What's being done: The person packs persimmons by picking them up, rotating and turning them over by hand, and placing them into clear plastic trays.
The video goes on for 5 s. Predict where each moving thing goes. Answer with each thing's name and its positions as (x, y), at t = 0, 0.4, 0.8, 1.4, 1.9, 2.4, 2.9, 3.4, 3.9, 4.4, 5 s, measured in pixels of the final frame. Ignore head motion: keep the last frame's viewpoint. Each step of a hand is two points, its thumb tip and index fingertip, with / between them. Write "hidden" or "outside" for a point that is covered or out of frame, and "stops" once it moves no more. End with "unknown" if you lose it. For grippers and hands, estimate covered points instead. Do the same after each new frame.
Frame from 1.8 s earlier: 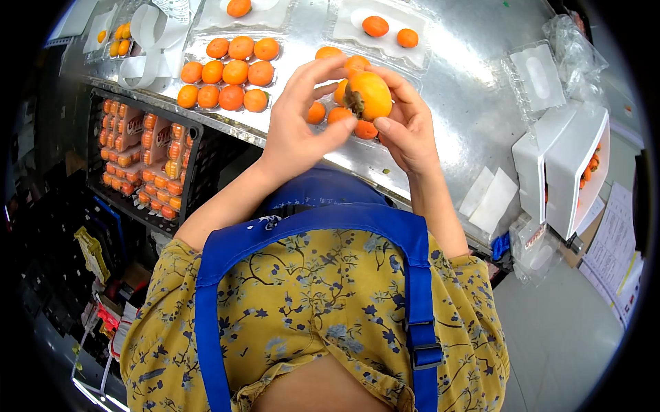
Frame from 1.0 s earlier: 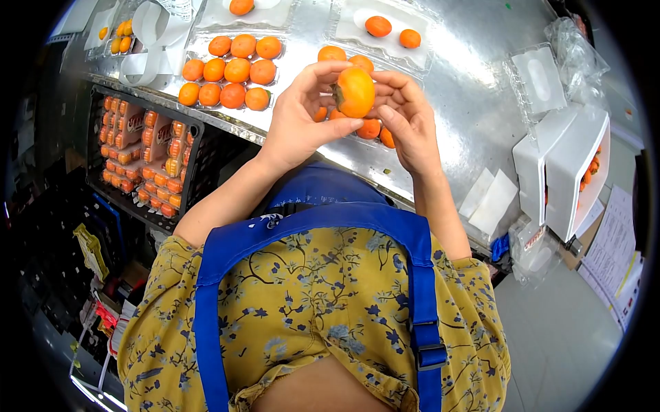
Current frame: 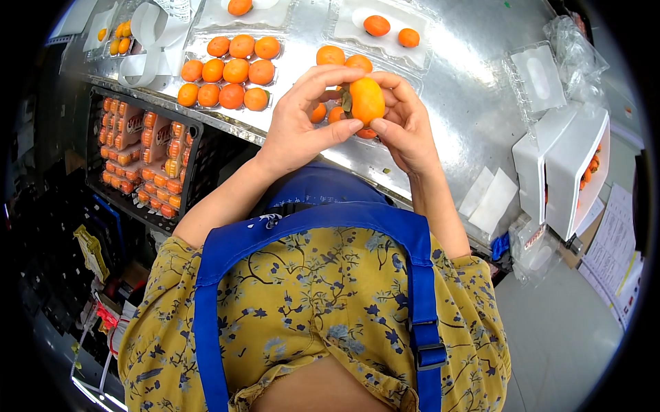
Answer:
yellow-orange persimmon: (365, 100) (362, 103) (389, 99) (367, 113) (379, 100) (401, 94) (373, 99) (358, 101) (421, 94) (427, 95) (361, 109)
left hand: (359, 124)/(361, 75) (357, 117)/(358, 82) (357, 117)/(357, 85) (366, 128)/(368, 91) (367, 124)/(365, 79) (357, 117)/(358, 85) (362, 129)/(357, 75) (362, 130)/(356, 78) (350, 122)/(345, 77) (348, 120)/(339, 79) (364, 140)/(359, 85)
right hand: (371, 120)/(367, 77) (382, 100)/(361, 86) (411, 95)/(384, 83) (386, 104)/(360, 94) (400, 98)/(379, 76) (420, 93)/(404, 69) (397, 100)/(373, 68) (375, 104)/(360, 77) (428, 102)/(418, 76) (429, 101)/(427, 85) (375, 99)/(354, 96)

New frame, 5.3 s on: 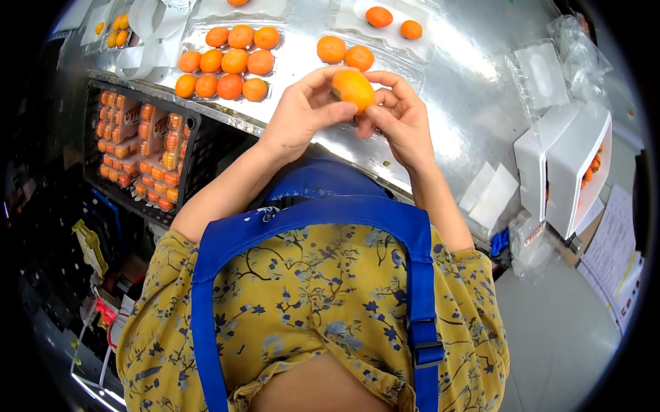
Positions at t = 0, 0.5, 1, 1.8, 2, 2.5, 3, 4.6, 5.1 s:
yellow-orange persimmon: (353, 90) (349, 91) (362, 89) (351, 90) (357, 86) (356, 95) (402, 87) (399, 92) (398, 104)
left hand: (354, 108)/(355, 74) (321, 68)/(362, 87) (331, 72)/(356, 90) (325, 69)/(361, 82) (333, 74)/(359, 87) (329, 77)/(357, 87) (328, 77)/(360, 89) unknown
right hand: (366, 108)/(363, 79) (360, 116)/(366, 69) (366, 113)/(361, 63) (357, 113)/(352, 68) (356, 106)/(357, 70) (367, 114)/(357, 69) (400, 111)/(404, 60) (397, 110)/(398, 73) (402, 131)/(393, 75)

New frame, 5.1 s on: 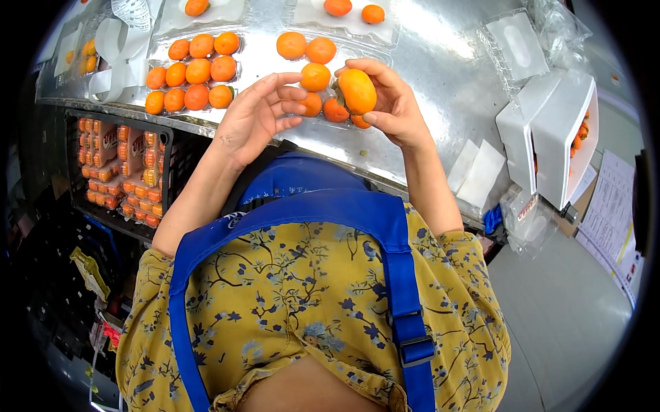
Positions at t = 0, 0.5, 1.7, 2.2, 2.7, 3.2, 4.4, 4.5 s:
yellow-orange persimmon: (357, 91) (354, 92) (342, 83) stops
small orange persimmon: (361, 119) (361, 119) (361, 119) (361, 119) (361, 119) (361, 116) (324, 99) (321, 97)
right hand: (364, 119)/(349, 62) (355, 118)/(348, 63) (341, 94)/(345, 69) (364, 99)/(376, 74) (364, 113)/(375, 93) (362, 132)/(369, 106) (319, 121)/(332, 71) (320, 114)/(329, 67)

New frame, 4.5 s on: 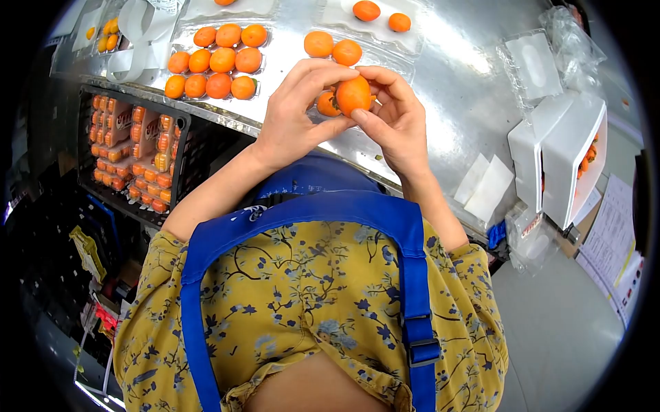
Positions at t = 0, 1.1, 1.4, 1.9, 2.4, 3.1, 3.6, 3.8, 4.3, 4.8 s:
small orange persimmon: (354, 96) (546, 66) (519, 82) (501, 86) (501, 86) hidden hidden hidden hidden hidden
clear plastic clamshell tray: (528, 71) (528, 71) (528, 71) (519, 79) (500, 94) stops
white paper liner: (533, 66) (533, 66) (533, 66) (538, 73) (530, 78) (502, 94) stops
left hand: (350, 118)/(353, 76) (326, 103)/(321, 64) (337, 103)/(335, 67) (338, 108)/(337, 73) (324, 110)/(321, 76) (311, 113)/(310, 81) stops
right hand: (349, 112)/(361, 68) (537, 66)/(548, 63) (515, 82)/(521, 76) (496, 89)/(504, 80) (496, 98)/(507, 88) (354, 133)/(362, 106) (353, 129)/(356, 105) (355, 130)/(357, 109) (366, 123)/(354, 105) (359, 117)/(357, 114)

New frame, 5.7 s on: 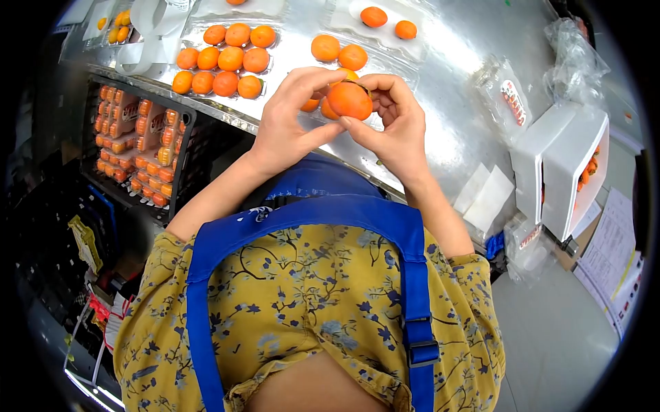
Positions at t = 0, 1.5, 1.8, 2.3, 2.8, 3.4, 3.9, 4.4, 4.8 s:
red-orange persimmon: (350, 100) (336, 96) (339, 100) (341, 100) (342, 101) (397, 100) (466, 118) (502, 134) (511, 130)
left hand: (339, 124)/(344, 77) (341, 120)/(335, 74) (340, 123)/(341, 79) (339, 120)/(341, 77) (340, 116)/(339, 80) (344, 116)/(346, 79) (379, 112)/(388, 85) (480, 111)/(488, 99) (478, 112)/(491, 95)
right hand: (342, 120)/(360, 87) (348, 110)/(361, 90) (347, 107)/(358, 89) (363, 102)/(363, 89) (337, 124)/(349, 83) (383, 107)/(416, 86) (456, 120)/(486, 113) (498, 133)/(521, 130) (510, 129)/(529, 129)

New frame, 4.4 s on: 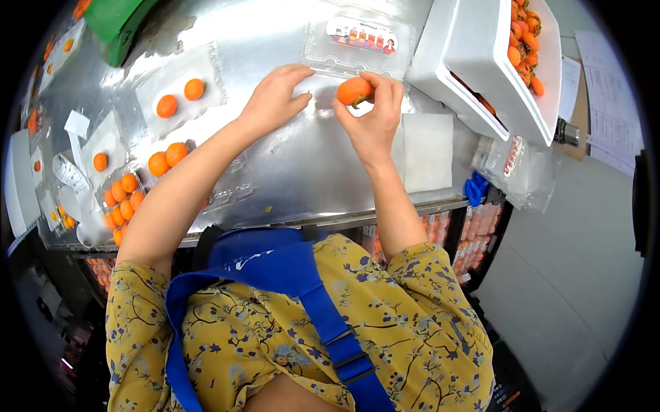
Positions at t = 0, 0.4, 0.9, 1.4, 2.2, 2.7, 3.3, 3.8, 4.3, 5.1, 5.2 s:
red-orange persimmon: (355, 92) (377, 69) (369, 76) (361, 2) (347, 1) outside outside outside outside outside outside
clear plastic clamshell tray: (359, 45) (357, 50) (361, 37) (360, 32) (333, 23) (340, 35) stops
white paper liner: (359, 44) (359, 44) (359, 44) (359, 44) outside outside (328, 9) (333, 5) outside hidden hidden
left hand: (305, 96)/(309, 72) (315, 91)/(316, 60) (295, 37)/(283, 24) (320, 71)/(323, 40) outside outside (302, 84)/(310, 61) (337, 12)/(334, 0) (332, 17)/outside (304, 98)/(308, 70) (303, 111)/(304, 83)
right hand: (339, 102)/(363, 75) (362, 78)/(389, 56) (352, 88)/(374, 59) (353, 11)/outside (340, 18)/outside outside outside outside outside outside outside

